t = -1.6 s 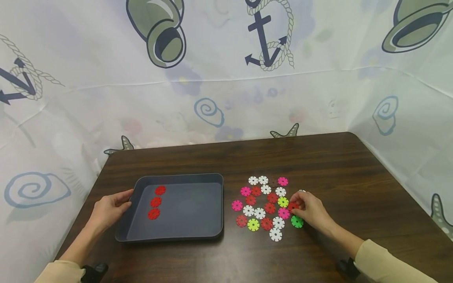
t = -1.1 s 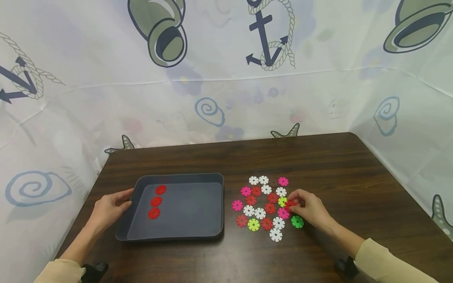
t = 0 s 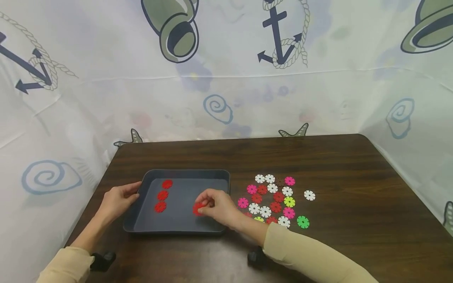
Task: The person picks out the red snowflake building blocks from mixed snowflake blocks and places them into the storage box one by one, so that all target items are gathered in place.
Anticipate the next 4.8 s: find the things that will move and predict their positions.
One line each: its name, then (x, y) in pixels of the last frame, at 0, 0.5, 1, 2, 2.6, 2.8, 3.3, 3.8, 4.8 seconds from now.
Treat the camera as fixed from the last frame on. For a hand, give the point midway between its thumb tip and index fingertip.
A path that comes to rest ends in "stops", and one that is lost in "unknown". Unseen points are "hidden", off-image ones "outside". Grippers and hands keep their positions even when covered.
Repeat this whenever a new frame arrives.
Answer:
red snowflake block: (199, 209) (166, 218) (156, 222) stops
right hand: (193, 207) (160, 215) (151, 218) (151, 217) (159, 207) (167, 202) (209, 188) (250, 183) (272, 194)

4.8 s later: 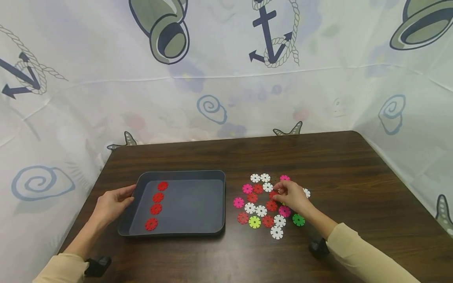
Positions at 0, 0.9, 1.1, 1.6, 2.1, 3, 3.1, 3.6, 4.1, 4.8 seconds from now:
red snowflake block: (274, 196) (275, 195) (275, 195) (273, 193) (237, 184) (172, 184) (173, 186) (172, 192) stops
right hand: (267, 193) (268, 195) (268, 195) (266, 192) (231, 182) (165, 183) (165, 185) (165, 190) (166, 189) (168, 188)

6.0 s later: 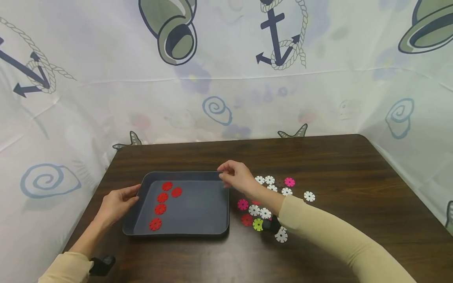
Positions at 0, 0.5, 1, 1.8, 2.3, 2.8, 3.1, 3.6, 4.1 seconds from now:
red snowflake block: (276, 208) (276, 208) (276, 208) (276, 208) (276, 208) (275, 207) (270, 201) (223, 199) (189, 201)
right hand: (213, 174) (244, 181) (265, 196) (269, 207) (269, 208) (268, 206) (262, 201) (218, 198) (183, 199)

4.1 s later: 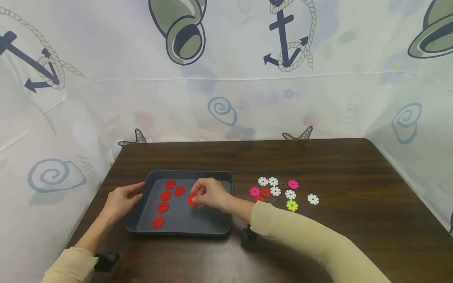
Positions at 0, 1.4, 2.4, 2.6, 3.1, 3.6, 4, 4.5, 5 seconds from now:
red snowflake block: (193, 200) (175, 201) stops
right hand: (187, 198) (169, 199) (169, 197) (170, 191) (186, 182) (215, 182) (231, 185) (250, 194) (264, 211)

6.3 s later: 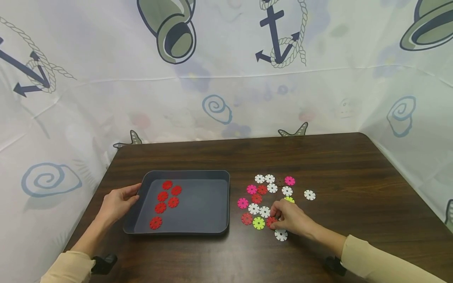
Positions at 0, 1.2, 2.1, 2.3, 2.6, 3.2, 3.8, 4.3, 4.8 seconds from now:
red snowflake block: (272, 222) (270, 223) (225, 209) (207, 209) (187, 213) (170, 216) stops
right hand: (265, 222) (262, 222) (219, 209) (201, 208) (181, 211) (164, 214) (164, 214) (164, 213) (167, 211)

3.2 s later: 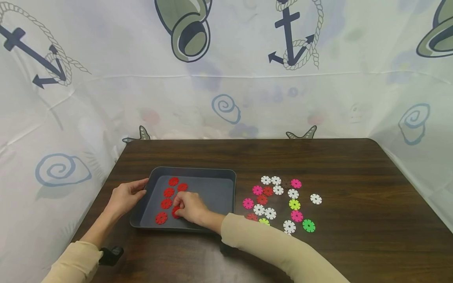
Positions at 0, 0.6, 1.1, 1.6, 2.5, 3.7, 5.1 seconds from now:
right hand: (171, 210) (170, 210) (171, 209) (174, 206) (202, 193) (256, 183) (261, 191)

